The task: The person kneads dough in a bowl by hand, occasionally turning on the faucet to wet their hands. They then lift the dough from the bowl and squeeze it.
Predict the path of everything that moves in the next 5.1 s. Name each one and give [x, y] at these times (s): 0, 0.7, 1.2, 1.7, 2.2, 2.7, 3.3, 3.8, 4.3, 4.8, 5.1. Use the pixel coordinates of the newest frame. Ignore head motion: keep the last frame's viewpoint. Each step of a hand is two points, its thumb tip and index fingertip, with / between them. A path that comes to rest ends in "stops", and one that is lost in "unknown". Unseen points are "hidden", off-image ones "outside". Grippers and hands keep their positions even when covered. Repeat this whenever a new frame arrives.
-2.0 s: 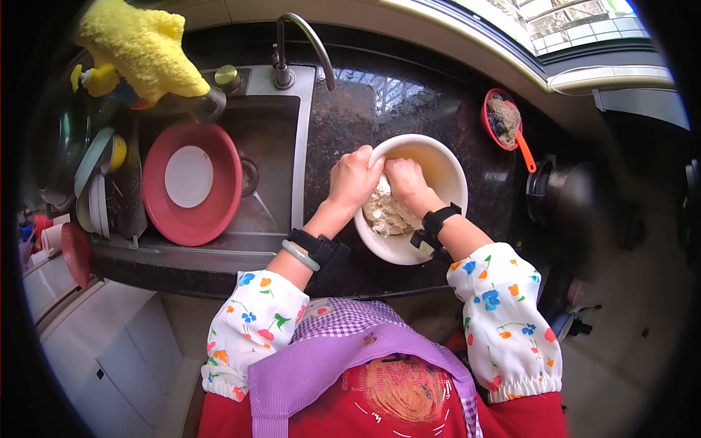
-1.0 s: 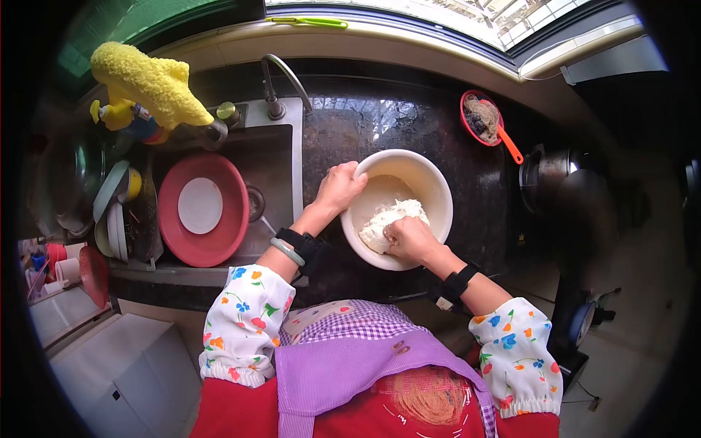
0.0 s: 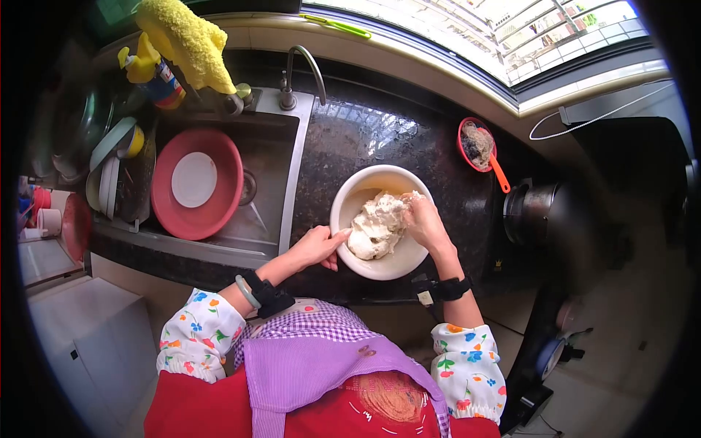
lump of white dough: [378, 226] [373, 235] [371, 228] [372, 228] [364, 239] [371, 232] [374, 234] [370, 236] [370, 240] [377, 227] [372, 230]
left hand: [348, 225]/[343, 237] [360, 185]/[344, 195] [358, 186]/[344, 195] [358, 187]/[345, 194] [358, 188]/[346, 195] [358, 186]/[345, 197] [345, 214]/[333, 226] [367, 185]/[352, 194] [370, 186]/[355, 196] [365, 181]/[347, 194] [365, 182]/[350, 193]
right hand: [401, 215]/[397, 204] [377, 249]/[382, 242] [369, 224]/[364, 222] [400, 222]/[392, 204] [376, 255]/[377, 244] [358, 214]/[358, 216] [400, 219]/[398, 212] [379, 265]/[378, 246] [373, 218]/[370, 215] [396, 221]/[395, 213] [365, 207]/[372, 198]

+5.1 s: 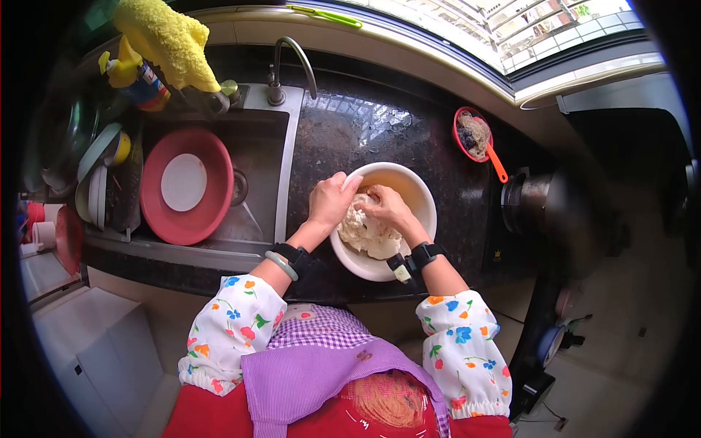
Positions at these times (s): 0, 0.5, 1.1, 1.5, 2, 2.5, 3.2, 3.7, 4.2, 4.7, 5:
white mixing bowl: [383, 221] [385, 221] [387, 205] [389, 226] [386, 229] [387, 224] [388, 224] [388, 224] [389, 211] [384, 215] [382, 217]
lump of white dough: [369, 227] [374, 225] [376, 212] [371, 229] [370, 237] [373, 230] [371, 228] [381, 228] [379, 213] [370, 216] [366, 224]
left hand: [360, 178]/[344, 190] [359, 183]/[345, 195] [348, 179]/[337, 194] [356, 214]/[343, 225] [367, 186]/[354, 189] [365, 186]/[355, 189] [359, 187]/[350, 190] [358, 188]/[348, 193] [353, 187]/[345, 193] [359, 177]/[340, 186] [363, 171]/[345, 181]
right hand: [361, 203]/[367, 193] [370, 247]/[367, 238] [381, 201]/[373, 183] [375, 212]/[389, 200] [380, 250]/[383, 241] [368, 210]/[367, 210] [370, 197]/[372, 193] [382, 255]/[375, 243] [362, 213]/[363, 215] [393, 205]/[381, 194] [358, 208]/[363, 196]

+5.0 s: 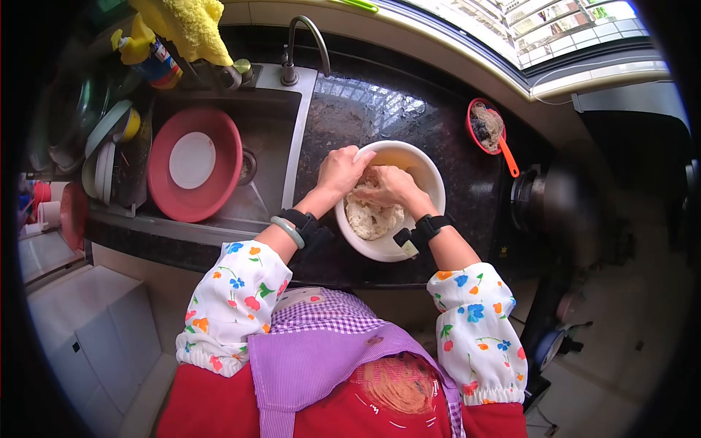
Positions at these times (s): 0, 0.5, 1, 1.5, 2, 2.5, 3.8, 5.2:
lump of white dough: [373, 208] [384, 218] [378, 199] [372, 210] [371, 214] [372, 211] [369, 213] [381, 224]
left hand: [374, 153]/[355, 163] [372, 161]/[354, 173] [352, 168]/[343, 181] [370, 157]/[351, 165] [367, 160]/[351, 170] [366, 159]/[348, 169] [357, 169]/[343, 181] [367, 157]/[349, 162]
right hand: [367, 192]/[372, 180] [383, 226]/[383, 224] [367, 187]/[362, 180] [388, 194]/[388, 175] [383, 229]/[379, 221] [377, 212]/[372, 205] [374, 222]/[372, 218] [384, 242]/[379, 232]

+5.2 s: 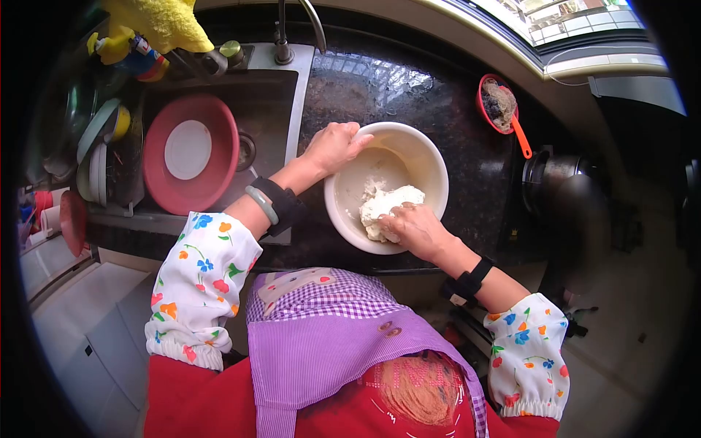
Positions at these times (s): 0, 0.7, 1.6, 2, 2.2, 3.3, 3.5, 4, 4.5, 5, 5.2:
white mixing bowl: [387, 188] [388, 183] [390, 179] [388, 173] [387, 166] [378, 191] [376, 189] [379, 189] stops
lump of white dough: [389, 210] [375, 185] [398, 192] [382, 181] [377, 170] [372, 202] [369, 194] [366, 190] [361, 204] [373, 208] [371, 195]
left hand: [372, 138]/[352, 144] [367, 132]/[351, 143] [361, 135]/[345, 146] [363, 129]/[345, 143] [346, 132]/[334, 146] [355, 144]/[339, 146] [355, 146]/[342, 146] [351, 143]/[337, 145] [351, 144]/[338, 144] [355, 155]/[343, 157] [354, 152]/[343, 155]
right hand: [392, 230]/[387, 219] [366, 172]/[362, 163] [399, 213]/[393, 204] [363, 181]/[360, 177] [357, 173]/[351, 161] [375, 223]/[370, 216] [361, 196]/[357, 195] [382, 202]/[365, 172] [361, 206]/[363, 181] [380, 206]/[374, 200] [366, 173]/[364, 169]

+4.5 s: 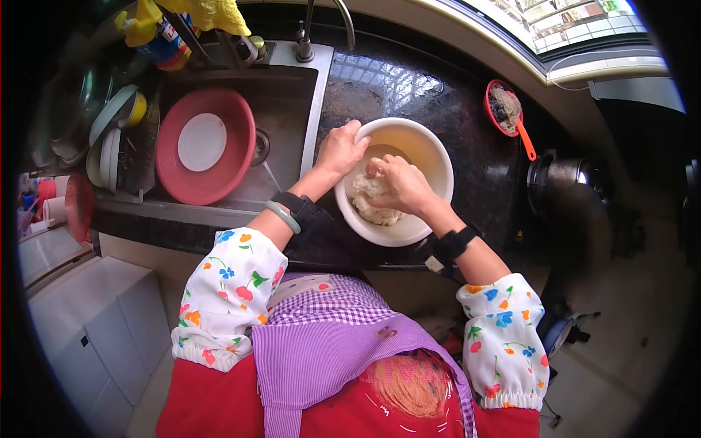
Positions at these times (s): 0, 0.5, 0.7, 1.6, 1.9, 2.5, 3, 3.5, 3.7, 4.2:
right hand: [378, 197]/[380, 173] [394, 200]/[389, 194] [381, 168]/[379, 165] [397, 167]/[408, 153] [398, 210]/[401, 203] [385, 175]/[382, 172] [394, 160]/[395, 152] [399, 231]/[396, 221] [390, 198]/[389, 197] [396, 181]/[386, 158]

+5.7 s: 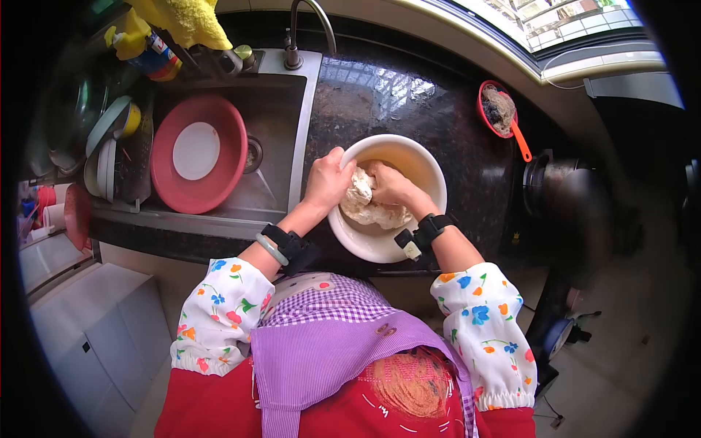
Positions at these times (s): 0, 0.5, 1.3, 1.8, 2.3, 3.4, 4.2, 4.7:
white mixing bowl: [387, 198] [382, 201] [378, 195] [369, 201] [371, 196] [372, 198] [377, 204] [378, 201]
lump of white dough: [370, 198] [360, 202] [356, 194] [354, 205] [403, 190] [372, 220] [384, 205] [361, 213]
left hand: [351, 162]/[340, 166] [347, 165]/[336, 170] [349, 151]/[338, 152] [351, 150]/[342, 147] [355, 147]/[342, 144] [354, 148]/[346, 144] [362, 155]/[353, 150] [362, 156]/[353, 153]
right hand: [374, 193]/[369, 170] [385, 224]/[382, 207] [372, 213]/[364, 197] [346, 197]/[343, 172] [417, 215]/[420, 185] [360, 193]/[373, 196] [401, 212]/[390, 174] [359, 225]/[358, 204]

